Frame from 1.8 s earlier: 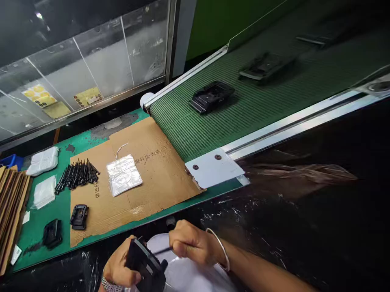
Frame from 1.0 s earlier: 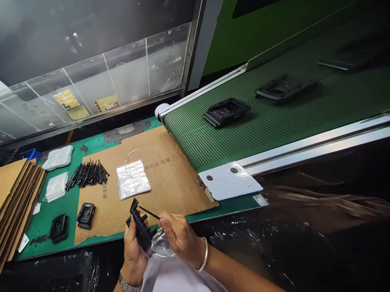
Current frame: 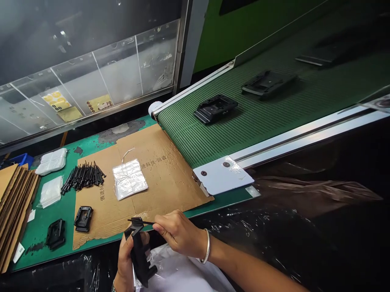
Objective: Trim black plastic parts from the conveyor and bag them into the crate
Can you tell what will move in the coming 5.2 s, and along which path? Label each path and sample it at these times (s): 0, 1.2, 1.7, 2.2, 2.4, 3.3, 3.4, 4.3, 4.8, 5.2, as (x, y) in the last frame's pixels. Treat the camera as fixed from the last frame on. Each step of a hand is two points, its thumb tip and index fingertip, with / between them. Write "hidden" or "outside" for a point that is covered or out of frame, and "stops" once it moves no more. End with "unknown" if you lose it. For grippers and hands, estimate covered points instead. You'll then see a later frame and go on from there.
black plastic frame part: hidden (137, 203) (150, 193) stops
thin black trimming stick: (144, 222) (174, 190) stops
clear plastic bag: hidden (146, 255) (134, 222) (127, 219) (133, 227) (136, 239) (137, 248) (134, 243) (146, 228) (135, 218)
right hand: (152, 224)/(159, 234) (142, 195)/(142, 197) (148, 203)/(145, 204) (127, 227)/(130, 233) (134, 228)/(142, 232) (149, 203)/(140, 201) (144, 217)/(136, 209) (137, 221)/(153, 225) (134, 214)/(145, 222) unknown

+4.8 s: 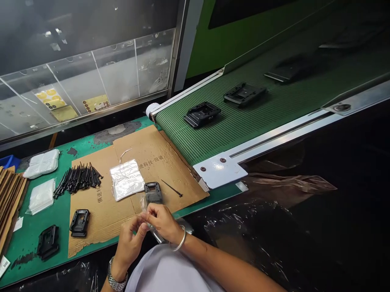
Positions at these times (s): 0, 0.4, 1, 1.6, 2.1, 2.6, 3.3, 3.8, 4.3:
black plastic frame part: (153, 193) (153, 193) (153, 194) (157, 197) (141, 227) (138, 218) (130, 225) (119, 247) (102, 278)
clear plastic bag: (151, 226) (137, 218) (127, 212) (132, 210) (131, 206) (126, 211) (140, 211) (128, 239) (111, 279)
left hand: (147, 230)/(149, 229) (128, 219)/(126, 222) (120, 214)/(118, 208) (124, 213)/(126, 207) (128, 210)/(128, 207) (128, 215)/(128, 208) (159, 215)/(161, 209) (140, 261)/(129, 241) outside/(86, 264)

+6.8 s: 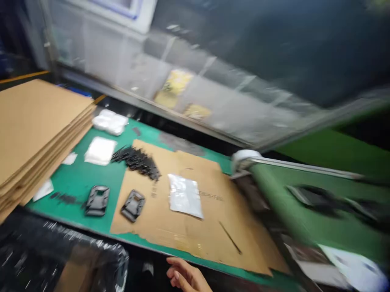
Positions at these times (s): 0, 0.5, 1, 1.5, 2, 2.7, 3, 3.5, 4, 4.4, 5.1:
thin black trimming stick: (230, 238) (230, 238) (230, 238) (231, 238) (245, 245) (237, 248) (255, 277) outside (261, 265) outside (300, 287)
black plastic frame part: (314, 197) (308, 194) (277, 217) (213, 266) (216, 244) (232, 268) (253, 283) (258, 286) outside outside outside
right hand: (175, 269)/(166, 262) (336, 200)/(355, 210) outside/(384, 267) (268, 260)/(264, 251) (320, 272)/(289, 273) (314, 277)/(301, 288) outside outside outside outside outside

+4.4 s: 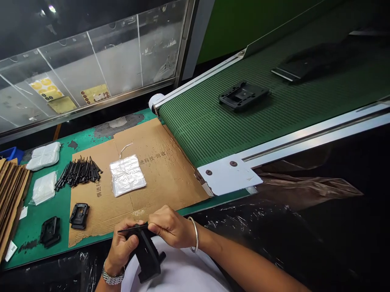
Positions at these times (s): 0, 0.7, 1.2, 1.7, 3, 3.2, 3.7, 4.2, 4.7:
thin black trimming stick: (134, 230) (145, 218) (143, 217) (130, 253) (175, 178) (178, 180) stops
black plastic frame part: (146, 253) (142, 237) (128, 219) (130, 233) (120, 237) (126, 232) (148, 198) (142, 200) (142, 200)
left hand: (135, 236)/(136, 225) (138, 224)/(135, 211) (126, 206)/(126, 204) (129, 217)/(129, 216) (131, 233)/(132, 232) (138, 229)/(137, 232) (125, 214)/(127, 211) (119, 204)/(117, 202) (115, 188)/(115, 182)
right hand: (151, 228)/(161, 235) (149, 237)/(157, 235) (149, 225)/(147, 231) (144, 253)/(153, 247) (176, 187)/(178, 186) (146, 203)/(142, 205) (149, 208)/(147, 211) (120, 190)/(120, 187) (123, 183)/(122, 186)

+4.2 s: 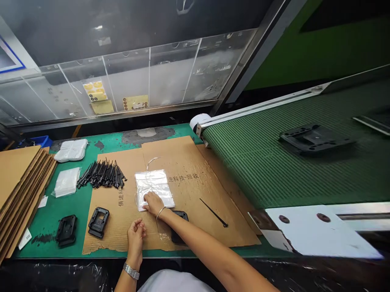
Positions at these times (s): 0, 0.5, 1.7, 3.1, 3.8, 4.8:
black plastic frame part: (179, 226) (179, 226) (179, 226) (184, 232) (173, 245) hidden
clear plastic bag: hidden (152, 188) (159, 215) (164, 218) (168, 220) (184, 228)
left hand: (145, 222)/(142, 220) (140, 202)/(141, 196) (154, 197)/(158, 197) (151, 210)/(154, 203) (155, 221)/(158, 215) (212, 275)/(220, 275)
right hand: (143, 206)/(144, 202) (147, 198)/(146, 201) (172, 211)/(177, 222) (180, 216)/(180, 213) (188, 246)/(185, 245) unknown

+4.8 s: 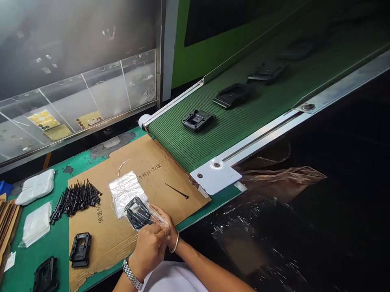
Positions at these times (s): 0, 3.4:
left hand: (168, 239)/(174, 237) (156, 241)/(154, 239)

